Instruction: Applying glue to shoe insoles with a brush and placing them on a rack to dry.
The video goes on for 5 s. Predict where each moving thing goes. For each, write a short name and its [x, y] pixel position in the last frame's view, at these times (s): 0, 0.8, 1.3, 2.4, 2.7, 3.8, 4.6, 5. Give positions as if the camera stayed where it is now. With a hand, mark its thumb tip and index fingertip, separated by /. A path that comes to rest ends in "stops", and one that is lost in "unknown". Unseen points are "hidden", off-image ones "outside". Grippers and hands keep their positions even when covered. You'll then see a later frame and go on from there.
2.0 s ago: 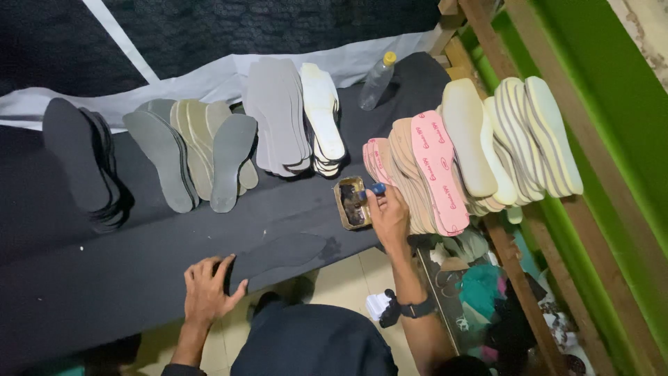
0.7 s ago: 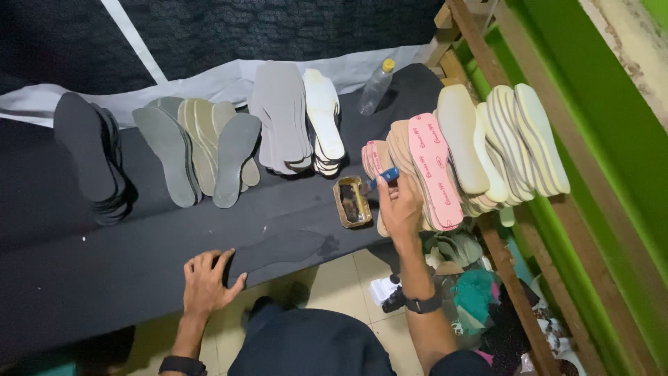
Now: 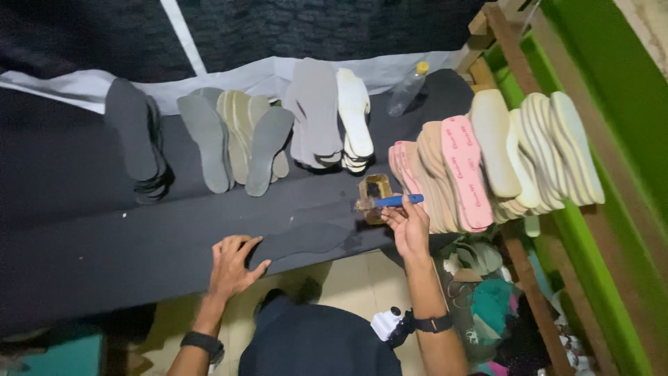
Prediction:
blue-handled glue brush: [388, 202] [303, 245] [328, 244] [329, 239] [323, 240] [319, 236] [341, 225] [331, 228]
left hand: [268, 263]/[259, 239] [252, 271]/[244, 245] stops
right hand: [406, 199]/[398, 199] [300, 242]/[308, 238] [323, 241]/[332, 247] [324, 237]/[334, 242] [319, 238]/[329, 241] [312, 237]/[321, 237] [331, 225]/[341, 228] [325, 229]/[335, 230]

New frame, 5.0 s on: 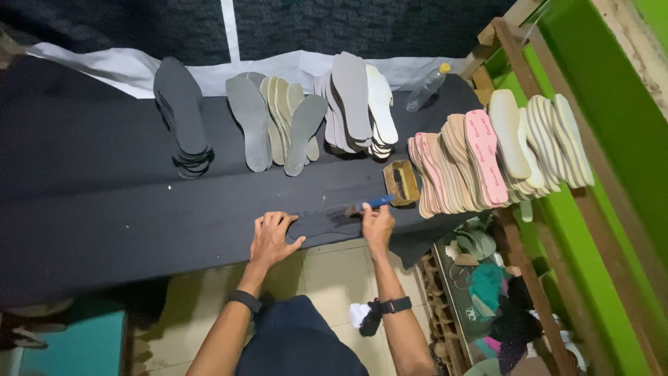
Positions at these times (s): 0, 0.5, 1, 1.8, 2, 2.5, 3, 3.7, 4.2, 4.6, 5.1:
blue-handled glue brush: [369, 205] [355, 207] [346, 205] [382, 209] [369, 214] [388, 219] [392, 224] [391, 218] [398, 219] [384, 219] [380, 222]
right hand: [365, 205]/[372, 207] [351, 207]/[355, 208] [344, 204]/[350, 207] [377, 208]/[381, 210] [365, 212]/[372, 216] [383, 218]/[389, 225] [386, 222]/[392, 228] [384, 218]/[390, 226] [392, 219]/[397, 225] [379, 219]/[384, 225] [375, 221]/[381, 226]

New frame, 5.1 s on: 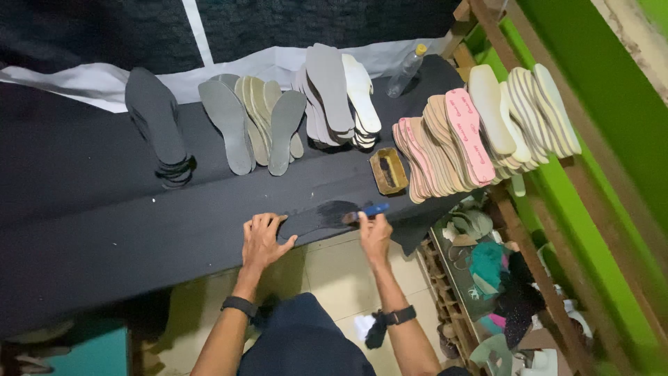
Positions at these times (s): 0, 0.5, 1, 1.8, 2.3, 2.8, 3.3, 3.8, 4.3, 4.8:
blue-handled glue brush: [365, 213] [367, 214] [372, 202] [388, 199] [388, 202] [378, 204] [374, 209] [366, 215] [413, 182] [409, 163]
right hand: [360, 212]/[367, 217] [363, 214]/[369, 218] [369, 202]/[376, 204] [385, 197]/[391, 203] [383, 201]/[390, 206] [373, 203]/[381, 211] [370, 207]/[377, 211] [361, 215]/[367, 219] [407, 181]/[415, 185] [407, 160]/[413, 163]

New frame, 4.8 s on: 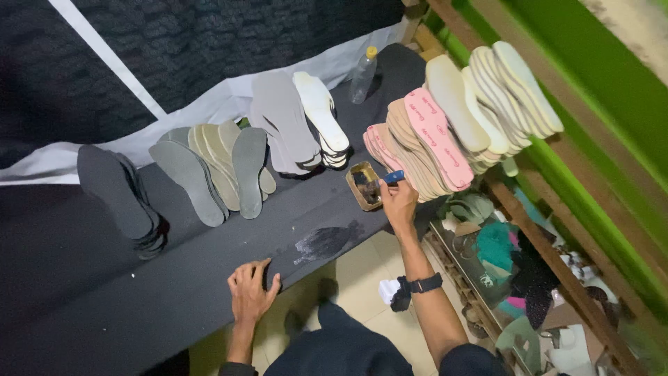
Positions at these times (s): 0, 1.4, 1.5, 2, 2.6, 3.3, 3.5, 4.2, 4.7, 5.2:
blue-handled glue brush: [384, 182] [319, 214] [303, 227] [278, 247] [272, 257] [282, 250] [281, 247] [277, 256] [316, 239] [321, 241]
left hand: [277, 274]/[267, 257] [261, 265]/[249, 258] [256, 265]/[242, 257] [260, 275]/[229, 260] [254, 284]/[222, 267] stops
right hand: [381, 179]/[388, 181] [318, 216]/[318, 210] [300, 230]/[300, 223] [272, 249]/[277, 240] [268, 258]/[275, 251] [277, 250]/[284, 244] [278, 245]/[285, 241] [274, 256]/[280, 251] [312, 238]/[320, 234] [315, 241]/[322, 238]

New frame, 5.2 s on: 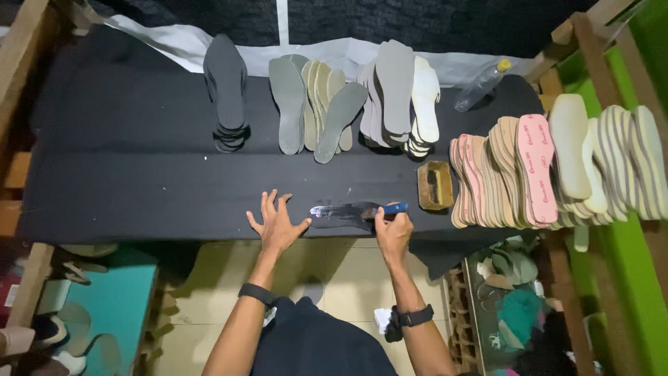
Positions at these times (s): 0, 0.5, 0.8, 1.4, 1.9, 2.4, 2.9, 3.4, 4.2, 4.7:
blue-handled glue brush: [384, 210] [366, 211] [380, 209] [393, 211] [351, 211] [340, 211] [342, 214] [362, 215] [355, 216] [411, 228]
right hand: [379, 208]/[386, 208] [362, 209]/[369, 208] [377, 207]/[382, 207] [388, 208]/[394, 209] [349, 212]/[352, 211] [336, 210]/[344, 207] [338, 213]/[344, 211] [359, 213]/[365, 213] [351, 214]/[358, 212] [409, 226]/[416, 229]

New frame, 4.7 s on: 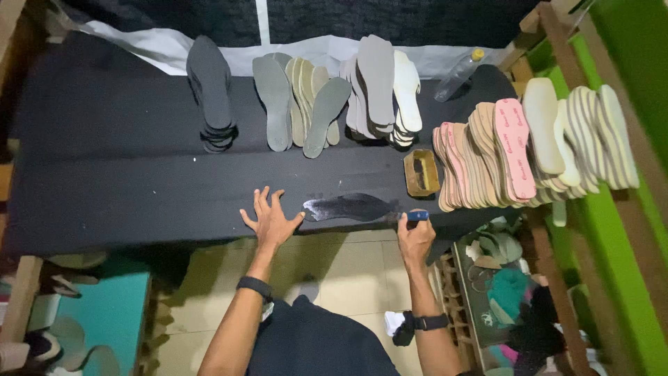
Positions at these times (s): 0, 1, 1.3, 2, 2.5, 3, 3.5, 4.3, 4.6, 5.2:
blue-handled glue brush: [407, 216] [341, 198] [334, 207] [327, 209] [330, 202] [325, 199] [318, 197] [331, 207] [331, 196] [327, 199]
left hand: [304, 218]/[282, 194] [344, 250]/[344, 230] [347, 250]/[344, 229] stops
right hand: [405, 214]/[412, 216] [341, 199]/[340, 193] [337, 213]/[337, 204] [330, 214]/[330, 202] [331, 208]/[328, 195] [325, 199]/[327, 192] [318, 200]/[324, 191] [332, 212]/[328, 199] [330, 198]/[335, 190] [326, 203]/[329, 195]

